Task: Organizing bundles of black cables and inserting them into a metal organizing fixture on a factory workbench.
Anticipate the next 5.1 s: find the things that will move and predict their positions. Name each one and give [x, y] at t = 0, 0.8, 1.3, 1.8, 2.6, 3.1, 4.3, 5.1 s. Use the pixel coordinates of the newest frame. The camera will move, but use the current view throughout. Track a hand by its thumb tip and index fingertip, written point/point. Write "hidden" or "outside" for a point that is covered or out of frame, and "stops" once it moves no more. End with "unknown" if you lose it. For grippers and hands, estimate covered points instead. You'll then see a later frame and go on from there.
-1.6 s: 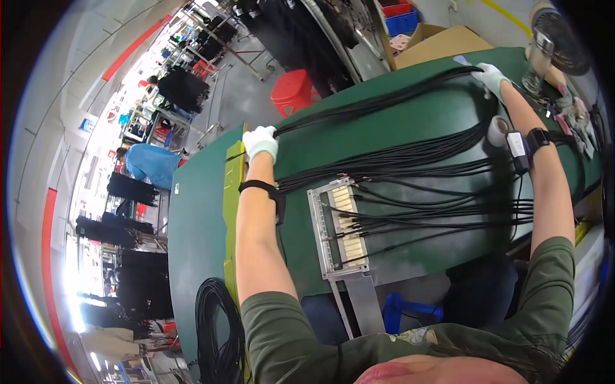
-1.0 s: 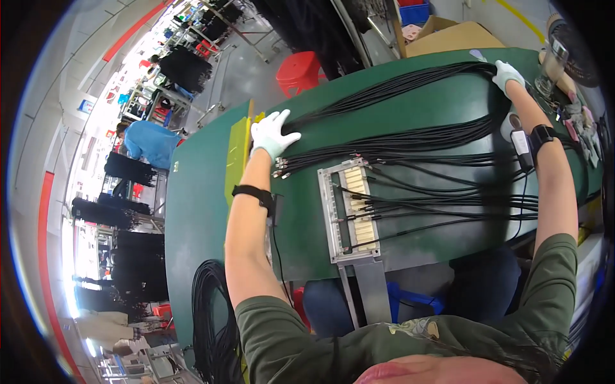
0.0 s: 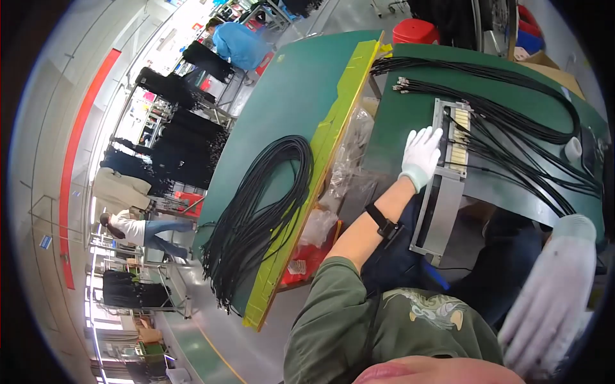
single black cable: [479, 170] [478, 159] [478, 152] [464, 157] [474, 165] hidden hidden hidden
left hand: [438, 151]/[439, 129] [430, 150]/[434, 131] [441, 154]/[442, 132] [451, 156]/[445, 152] [435, 147]/[433, 145] [424, 142]/[427, 139] [446, 165]/[450, 152] [452, 172]/[454, 160]
right hand: [576, 314]/[562, 330] [477, 147]/[476, 139] [482, 152]/[482, 146] [465, 161]/[464, 154] [473, 165]/[472, 157] [471, 160]/[474, 158] [468, 166]/[464, 163] [473, 172]/[464, 165]

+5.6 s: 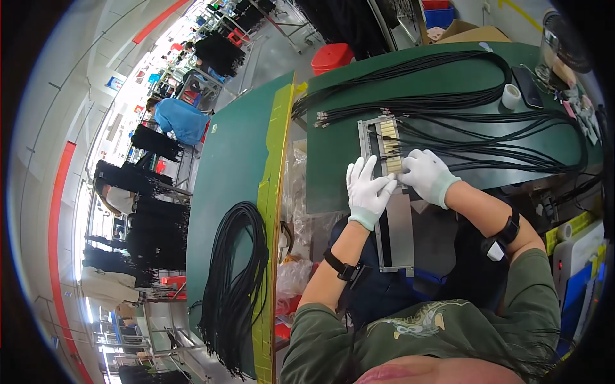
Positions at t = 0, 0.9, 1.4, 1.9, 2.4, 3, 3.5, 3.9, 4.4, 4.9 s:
single black cable: hidden [405, 157] [395, 173] hidden hidden hidden hidden hidden hidden hidden
left hand: [393, 183]/[390, 176] [369, 171]/[366, 170] [373, 176]/[374, 175] [357, 169]/[363, 167] [362, 169]/[364, 164] [394, 179]/[392, 169] [376, 168]/[376, 170] [360, 168]/[364, 166] [352, 163]/[358, 161] [354, 164]/[361, 162]
right hand: [411, 180]/[405, 180] [412, 155]/[412, 152] [398, 178]/[397, 170] [406, 163]/[410, 161] [405, 166]/[409, 165] [411, 151]/[414, 146] [398, 169]/[397, 161] [402, 164]/[404, 158] [404, 165]/[404, 161] [410, 160]/[410, 157]

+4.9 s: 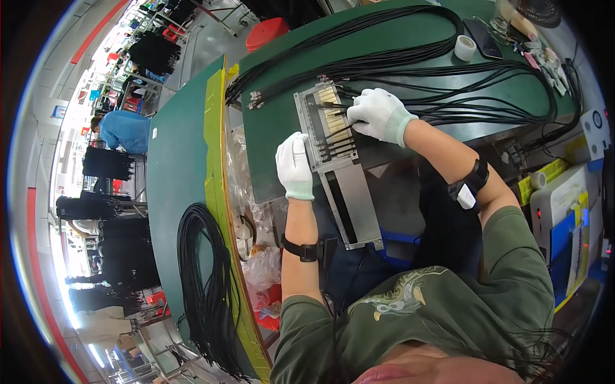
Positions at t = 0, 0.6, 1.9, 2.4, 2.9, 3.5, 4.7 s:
single black cable: [351, 126] [342, 135] hidden hidden hidden hidden hidden
single black cable: hidden hidden [359, 106] [351, 120] [338, 137] [338, 139] hidden
left hand: [296, 140]/[303, 137] [334, 147]/[331, 134] [323, 140]/[320, 135] [308, 139]/[305, 138] [330, 145]/[325, 146] [324, 143]/[320, 143] [296, 141]/[299, 135]
right hand: [357, 126]/[356, 123] [351, 130]/[352, 123] [360, 106]/[359, 100] [354, 122]/[353, 114] [341, 144]/[340, 135] [341, 146]/[340, 137] [350, 127]/[352, 123]

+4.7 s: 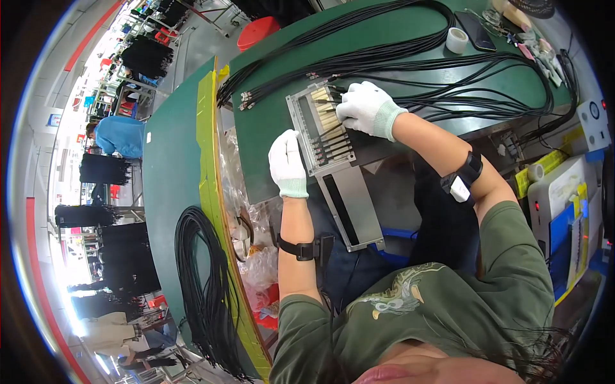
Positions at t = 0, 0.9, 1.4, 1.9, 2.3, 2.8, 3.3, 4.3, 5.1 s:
single black cable: hidden hidden hidden hidden hidden hidden hidden [341, 113] [323, 133]
left hand: [291, 138]/[294, 133] [315, 135]/[310, 135] [297, 136]/[298, 137] [294, 136]/[301, 138] [293, 134]/[291, 127] [296, 137]/[295, 122] [296, 138]/[296, 126] [313, 132]/[310, 128] [311, 133]/[314, 137]
right hand: [346, 122]/[348, 118] [337, 129]/[337, 120] [344, 120]/[343, 112] [339, 121]/[336, 115] [338, 116]/[336, 113] [340, 113]/[336, 110] [343, 117]/[340, 116] [344, 113]/[345, 106] [327, 133]/[327, 128]

